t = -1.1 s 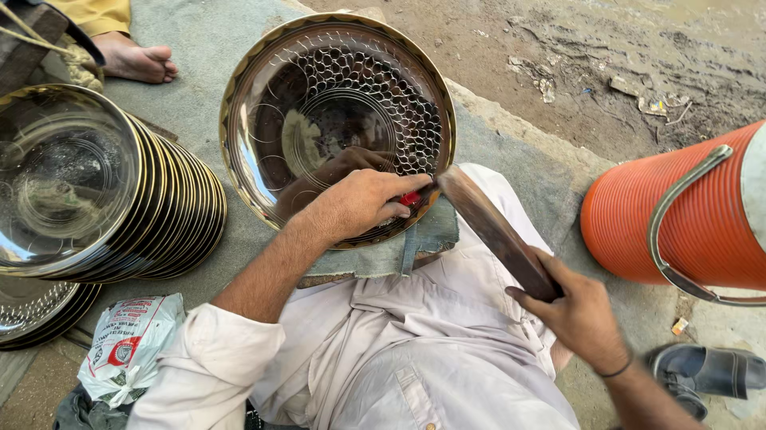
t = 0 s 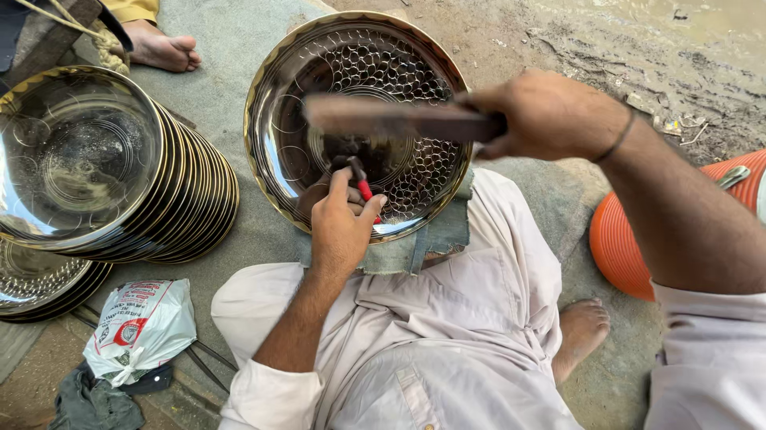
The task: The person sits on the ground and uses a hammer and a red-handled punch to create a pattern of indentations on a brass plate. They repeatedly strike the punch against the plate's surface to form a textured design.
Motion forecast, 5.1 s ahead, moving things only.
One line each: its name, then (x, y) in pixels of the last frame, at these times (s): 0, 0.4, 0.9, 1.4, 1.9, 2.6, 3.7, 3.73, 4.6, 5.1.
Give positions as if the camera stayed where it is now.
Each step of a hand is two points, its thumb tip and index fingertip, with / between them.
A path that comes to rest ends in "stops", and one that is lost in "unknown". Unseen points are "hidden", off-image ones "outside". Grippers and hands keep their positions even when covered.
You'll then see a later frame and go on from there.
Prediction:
wooden mallet stick: (407, 119) (470, 86) (539, 243) (545, 255) (530, 186) (444, 106) (479, 166) (478, 157) (515, 97) (452, 176)
red-handled punch: (364, 188) (397, 183) (424, 210) (416, 205) (394, 188) (320, 194) (400, 166) (398, 165) (367, 173) (382, 186)
left hand: (384, 198)/(360, 175) (403, 206)/(401, 154) (416, 226)/(442, 195) (411, 224)/(432, 191) (396, 209)/(401, 164) (339, 207)/(319, 175) (398, 181)/(408, 146) (398, 180)/(407, 144) (378, 191)/(365, 148) (386, 207)/(386, 160)
right hand: (471, 162)/(457, 113) (522, 174)/(526, 116) (514, 302)/(537, 263) (516, 302)/(532, 280) (506, 246)/(518, 204) (446, 174)/(474, 140) (507, 199)/(513, 171) (504, 198)/(514, 171) (476, 167)/(497, 116) (483, 223)/(489, 173)

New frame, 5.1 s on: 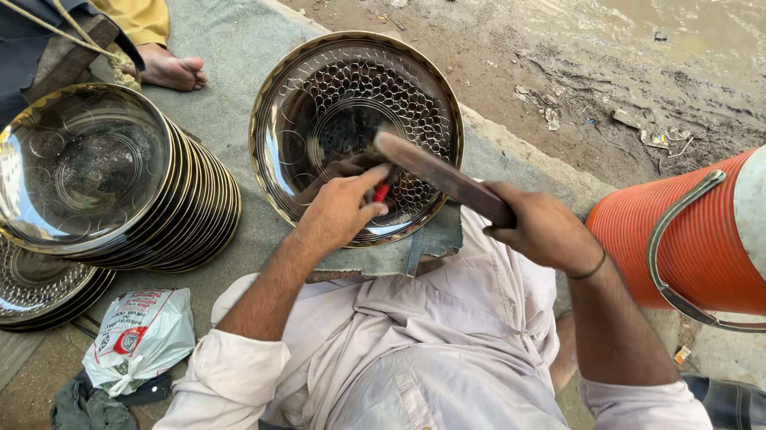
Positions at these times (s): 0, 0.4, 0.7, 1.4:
wooden mallet stick: (449, 182) (468, 213) (502, 185) (431, 137)
red-handled punch: (382, 191) (386, 200) (371, 176) (368, 184)
left hand: (386, 211)/(386, 166) (387, 221)/(395, 180) (379, 196)/(370, 154) (380, 201)/(362, 164)
right hand: (480, 226)/(484, 178) (492, 257)/(503, 219) (495, 242)/(509, 189) (504, 165)/(451, 118)

